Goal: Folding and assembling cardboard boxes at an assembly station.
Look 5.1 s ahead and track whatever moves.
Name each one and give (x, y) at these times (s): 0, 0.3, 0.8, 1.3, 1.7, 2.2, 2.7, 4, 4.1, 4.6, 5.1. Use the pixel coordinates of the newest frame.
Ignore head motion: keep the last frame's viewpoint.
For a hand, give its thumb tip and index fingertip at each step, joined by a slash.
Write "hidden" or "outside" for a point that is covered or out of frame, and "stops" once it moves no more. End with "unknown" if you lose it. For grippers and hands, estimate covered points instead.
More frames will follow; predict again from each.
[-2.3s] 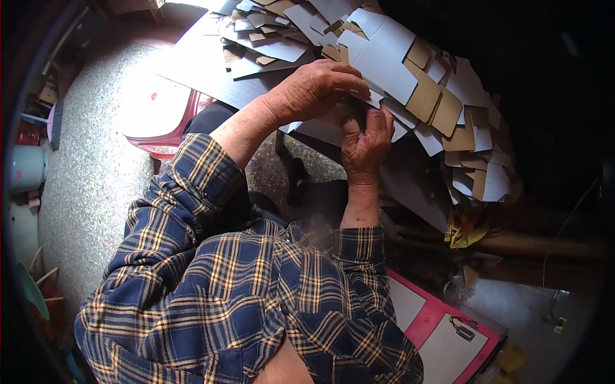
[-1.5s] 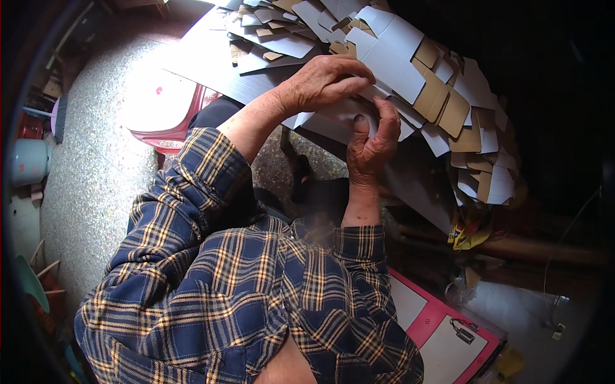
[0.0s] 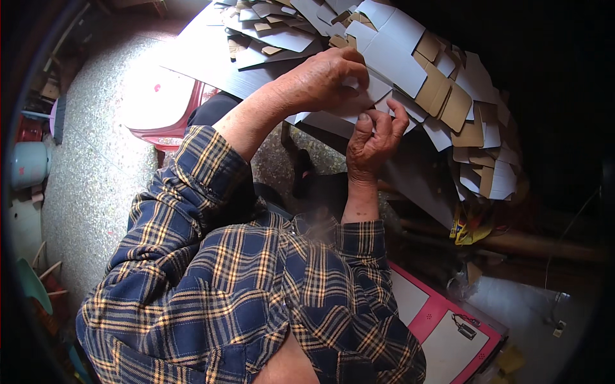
white cardboard box: (346, 108) (342, 105) (341, 104) (340, 105) (346, 106) (341, 107) (340, 98) (340, 109) (331, 102) (330, 97) (327, 98)
left hand: (356, 98)/(359, 87) (353, 93)/(358, 89) (359, 83)/(353, 59) (346, 90)/(352, 54) (349, 93)/(364, 64) (344, 88)/(346, 83) (348, 71)/(351, 54) (341, 98)/(359, 65) (333, 79)/(340, 58) (322, 51)/(329, 45) (310, 52)/(325, 37)
right hand: (362, 112)/(366, 112) (358, 111)/(364, 111) (361, 112)/(365, 112) (361, 110)/(374, 95) (364, 112)/(378, 99) (359, 107)/(367, 96) (357, 120)/(383, 95) (393, 125)/(363, 101) (377, 123)/(352, 107) (331, 136)/(381, 105) (304, 119)/(349, 87)

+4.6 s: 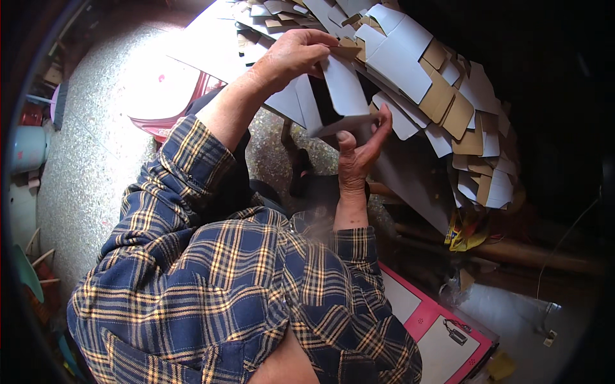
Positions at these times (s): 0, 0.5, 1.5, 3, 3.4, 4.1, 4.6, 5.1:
white cardboard box: (336, 96) (333, 96) (365, 91) (378, 91) (377, 84) (338, 89) (329, 88) (334, 92)
left hand: (331, 49)/(338, 44) (319, 50)/(334, 36) (328, 81)/(341, 59) (333, 116)/(358, 37) (341, 119)/(360, 41) (324, 77)/(333, 43) (305, 66)/(322, 37) (313, 70)/(328, 45)
right hand: (335, 134)/(386, 107) (309, 116)/(357, 87) (383, 128)/(415, 101) (352, 142)/(379, 107) (345, 136)/(389, 105) (318, 139)/(347, 110) (372, 159)/(382, 146) (433, 187)/(437, 183)

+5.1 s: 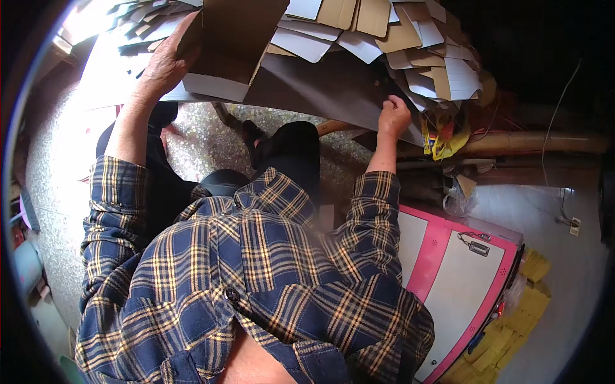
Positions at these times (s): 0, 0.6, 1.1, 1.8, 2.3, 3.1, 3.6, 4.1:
white cardboard box: (229, 53) (230, 51) (230, 46) (238, 37) (238, 33) (245, 39) (240, 37) (236, 30)
left hand: (198, 45)/(201, 15) (196, 50)/(199, 14) (198, 47)/(201, 14) (198, 43)/(204, 12) (192, 45)/(198, 13) (205, 47)/(221, 18) (214, 41)/(215, 6) (207, 32)/(215, 2)
right hand: (388, 101)/(391, 96) (381, 95)/(382, 89) (378, 91)/(378, 90) outside (173, 308)/(178, 283) (250, 88)/(263, 65) (240, 88)/(283, 31) (240, 84)/(288, 25)

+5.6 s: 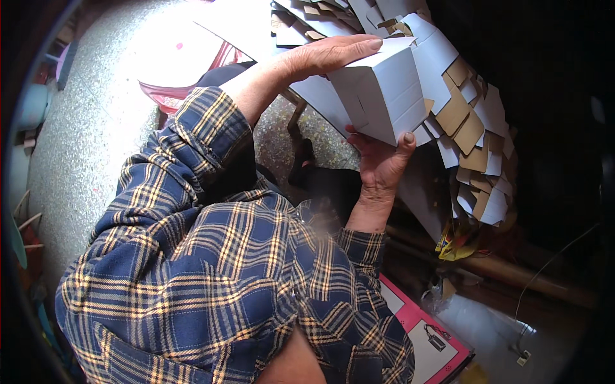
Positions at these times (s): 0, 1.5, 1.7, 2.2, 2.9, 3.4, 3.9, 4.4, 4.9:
white cardboard box: (380, 91) (361, 90) (381, 98) outside hidden hidden hidden hidden hidden
white cardboard box: (434, 63) (434, 63) (434, 63) (422, 62) (431, 70) (438, 72) (421, 83) (410, 82) (421, 101)
left hand: (380, 46)/(381, 42) (357, 55)/(359, 54) (365, 23)/(364, 34) (372, 37)/(369, 39) (390, 48)/(387, 34) (406, 55)/(400, 49) (396, 36)/(388, 16) (391, 62)/(404, 41) (399, 75)/(414, 50)
right hand: (407, 131)/(377, 106) (331, 123)/(364, 105) (353, 128)/(381, 114) (478, 325)/(519, 297) (439, 110)/(451, 108) (435, 115)/(438, 114) (392, 133)/(396, 126) (372, 124)/(376, 114) (414, 116)/(461, 92)

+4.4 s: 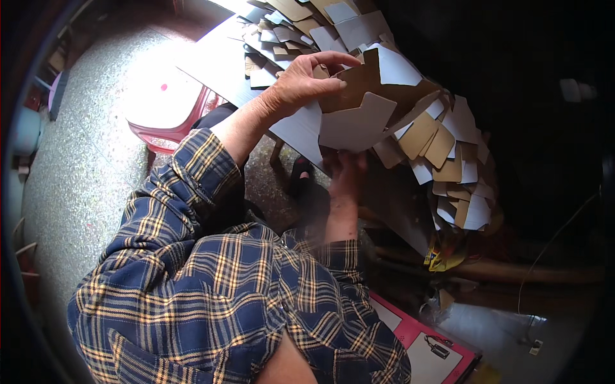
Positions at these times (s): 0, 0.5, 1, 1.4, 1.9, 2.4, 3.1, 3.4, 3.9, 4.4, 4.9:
white cardboard box: (370, 104) (379, 119) (368, 132) (371, 139) (368, 137) (367, 132) (367, 130) (365, 132) (366, 133) (372, 136) (370, 135)
left hand: (348, 88)/(360, 66) (356, 99)/(369, 73) (332, 68)/(376, 71) (365, 126)/(371, 106) (357, 118)/(353, 99) (353, 110)/(349, 87) (352, 108)/(370, 81) (353, 113)/(374, 93) (359, 117)/(373, 111) (364, 146)/(377, 134) (365, 148)/(376, 133)
right hand: (341, 148)/(345, 138) (372, 135)/(412, 104) (370, 157)/(382, 155) (373, 170)/(382, 166) (382, 163)/(392, 152) (385, 165)/(392, 158) (381, 153)/(395, 141) (381, 154)/(404, 135) (376, 153)/(383, 134) (385, 151)/(411, 136) (384, 152)/(395, 135)

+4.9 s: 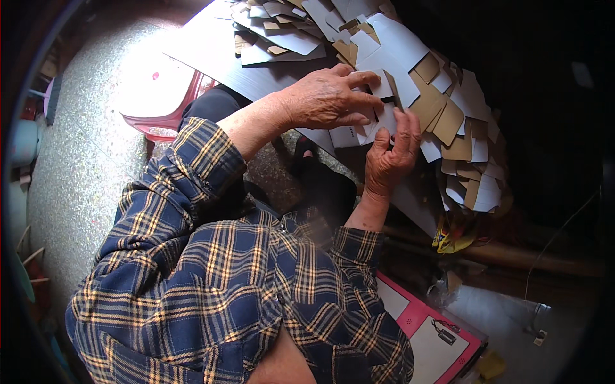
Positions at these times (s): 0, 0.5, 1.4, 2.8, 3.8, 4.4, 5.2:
white cardboard box: (371, 110) (373, 112) (363, 112) (365, 116) (363, 122) (362, 117) (361, 118)
left hand: (366, 124)/(378, 108) (370, 124)/(372, 109) (351, 123)/(358, 111) (361, 119)/(378, 103) (376, 113)/(384, 96) (374, 102)/(378, 76) (372, 97)/(375, 82)
right hand: (387, 127)/(398, 110) (387, 113)/(397, 118) (376, 110)/(400, 93) (377, 104)/(392, 92) (380, 116)/(383, 100) (366, 126)/(382, 105) (376, 126)/(379, 124)

